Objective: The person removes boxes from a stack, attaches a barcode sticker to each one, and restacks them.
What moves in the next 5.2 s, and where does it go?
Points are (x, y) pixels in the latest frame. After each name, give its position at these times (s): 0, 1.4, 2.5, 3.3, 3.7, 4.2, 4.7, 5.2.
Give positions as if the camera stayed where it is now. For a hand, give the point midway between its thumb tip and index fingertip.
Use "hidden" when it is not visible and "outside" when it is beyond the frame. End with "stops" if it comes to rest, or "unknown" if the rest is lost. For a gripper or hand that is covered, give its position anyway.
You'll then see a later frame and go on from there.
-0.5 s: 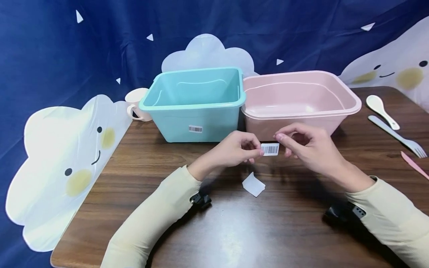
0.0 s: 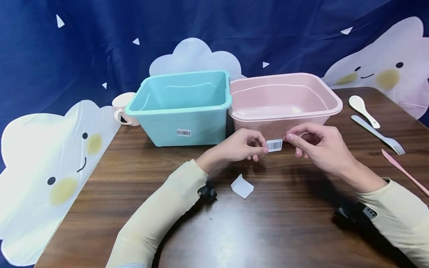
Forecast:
white barcode sticker: (274, 146) (281, 134) (281, 132) (279, 134) (278, 136) (275, 156) stops
left hand: (271, 151) (282, 147) (282, 145) (281, 145) (279, 145) (277, 146) (269, 152) (268, 154)
right hand: (293, 138) (286, 149) (285, 142) (283, 139) (283, 140) (281, 143) (282, 153) (282, 155)

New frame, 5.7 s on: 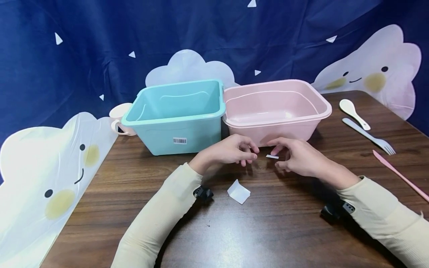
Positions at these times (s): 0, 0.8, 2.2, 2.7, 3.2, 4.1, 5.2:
white barcode sticker: (272, 156) hidden (266, 155) (267, 148) (267, 150) (269, 146) (269, 142)
left hand: (261, 155) (272, 161) (264, 153) (266, 150) (264, 148) (266, 151) (271, 154)
right hand: (276, 155) (270, 157) (274, 153) (287, 163) (276, 160) (278, 150) (280, 144)

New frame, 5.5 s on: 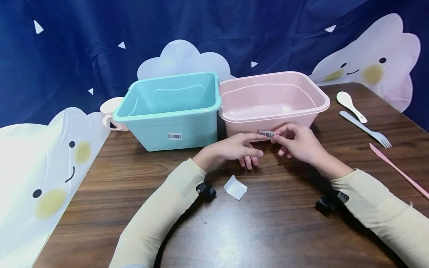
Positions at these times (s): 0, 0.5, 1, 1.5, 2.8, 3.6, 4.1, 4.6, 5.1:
left hand: (271, 146) (272, 144) (272, 142) (270, 141) (270, 139) (268, 140) (266, 142) (260, 132) (243, 122)
right hand: (277, 136) (278, 135) (278, 135) (278, 134) (277, 136) (277, 136) (275, 138) (281, 131) (315, 88)

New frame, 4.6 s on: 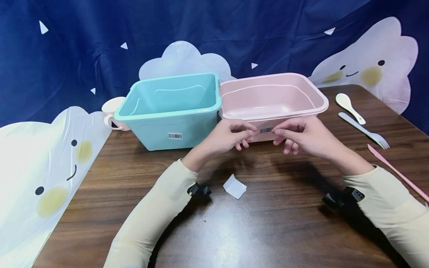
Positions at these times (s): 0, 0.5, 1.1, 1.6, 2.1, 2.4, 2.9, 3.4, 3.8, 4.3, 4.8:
left hand: (259, 132) (243, 122) (240, 121) (238, 118) (242, 118) (241, 117) (240, 116) (242, 113) (241, 111) stops
right hand: (280, 131) (314, 89) (325, 85) (331, 84) (332, 86) (328, 88) (330, 88) (327, 90) stops

